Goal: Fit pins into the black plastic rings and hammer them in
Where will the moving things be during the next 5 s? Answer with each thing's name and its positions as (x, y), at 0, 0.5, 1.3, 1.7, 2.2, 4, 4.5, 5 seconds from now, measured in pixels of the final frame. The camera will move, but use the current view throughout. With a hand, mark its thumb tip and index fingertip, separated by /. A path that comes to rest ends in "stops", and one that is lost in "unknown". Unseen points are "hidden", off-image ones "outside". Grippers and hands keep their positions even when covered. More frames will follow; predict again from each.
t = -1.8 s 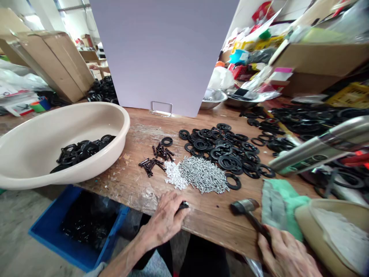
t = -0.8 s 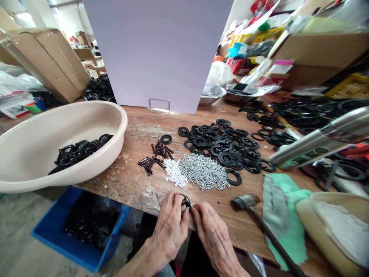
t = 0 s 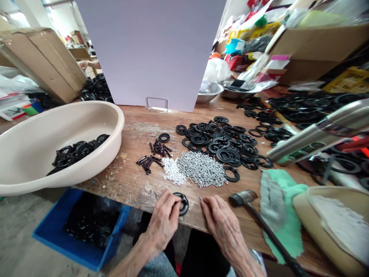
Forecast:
hammer: (248, 206) (248, 206) (248, 206) (248, 206) (248, 206) (248, 206) (245, 203) (201, 204)
black plastic ring with tongue: (180, 204) (183, 205) (182, 212) (182, 214) (178, 215) (178, 218) (174, 201) (175, 201)
left hand: (179, 202)/(184, 205) (182, 199)/(181, 200) (179, 207)/(180, 213) (179, 209)/(180, 212) (179, 208)/(178, 211) (178, 226)/(186, 217) (181, 205)/(183, 201) (182, 204)/(182, 202)
right hand: (204, 204)/(202, 205) (189, 213)/(190, 194) (184, 216)/(181, 200) (187, 218)/(184, 202) (208, 199)/(206, 202) (178, 214)/(178, 218) (259, 220)/(253, 217) (207, 224)/(199, 207)

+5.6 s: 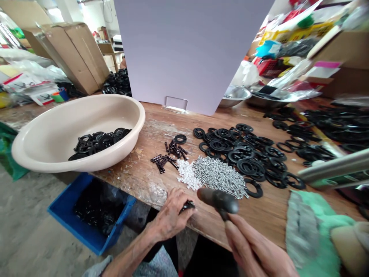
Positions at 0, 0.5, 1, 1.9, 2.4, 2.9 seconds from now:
hammer: (222, 209) (207, 208) (218, 209) (238, 211) (277, 222) (277, 222)
black plastic ring with tongue: (187, 205) (185, 207) (188, 207) (185, 208) (198, 209) (193, 205)
left hand: (194, 210)/(194, 210) (193, 210)/(193, 209) (192, 211)/(192, 209) (189, 211)/(190, 206) (200, 216)/(204, 199) (191, 204)/(196, 210)

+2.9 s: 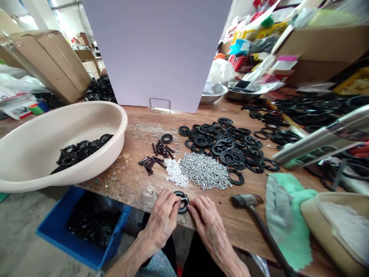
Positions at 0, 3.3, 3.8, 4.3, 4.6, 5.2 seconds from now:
hammer: (251, 209) hidden (260, 210) stops
black plastic ring with tongue: (180, 202) (75, 140) hidden hidden hidden hidden
left hand: (178, 201)/(183, 206) (85, 135)/(78, 135) (139, 173)/(140, 169) (154, 183)/(156, 173) (152, 184)/(153, 181) (154, 190)/(156, 191)

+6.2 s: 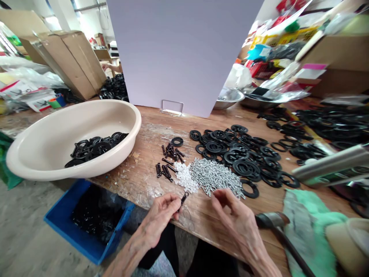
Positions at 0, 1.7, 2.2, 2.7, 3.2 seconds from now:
dark buckle tongue: (183, 199) hidden hidden hidden (223, 217)
left hand: (185, 199)/(182, 208) (209, 157)/(210, 159) (218, 141)/(221, 143) (190, 203)/(191, 201) (198, 225)/(202, 206)

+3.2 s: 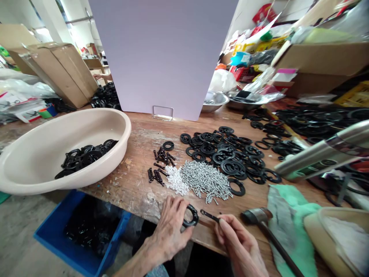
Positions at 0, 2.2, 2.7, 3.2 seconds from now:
dark buckle tongue: (210, 216) (188, 213) stops
left hand: (189, 227)/(192, 208) (185, 213)/(188, 219) stops

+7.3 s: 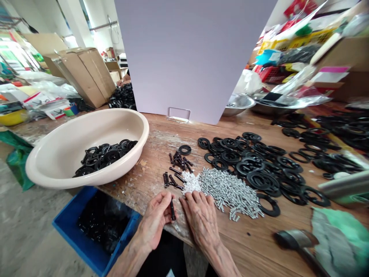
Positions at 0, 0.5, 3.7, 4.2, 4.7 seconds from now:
dark buckle tongue: (172, 210) (179, 214) hidden (240, 250) (241, 248)
left hand: (173, 194)/(174, 199) (186, 210)/(180, 206) (190, 215)/(191, 207) (205, 225)/(204, 217) (210, 248)/(200, 216)
right hand: (187, 199)/(185, 204) (203, 203)/(200, 208) unknown

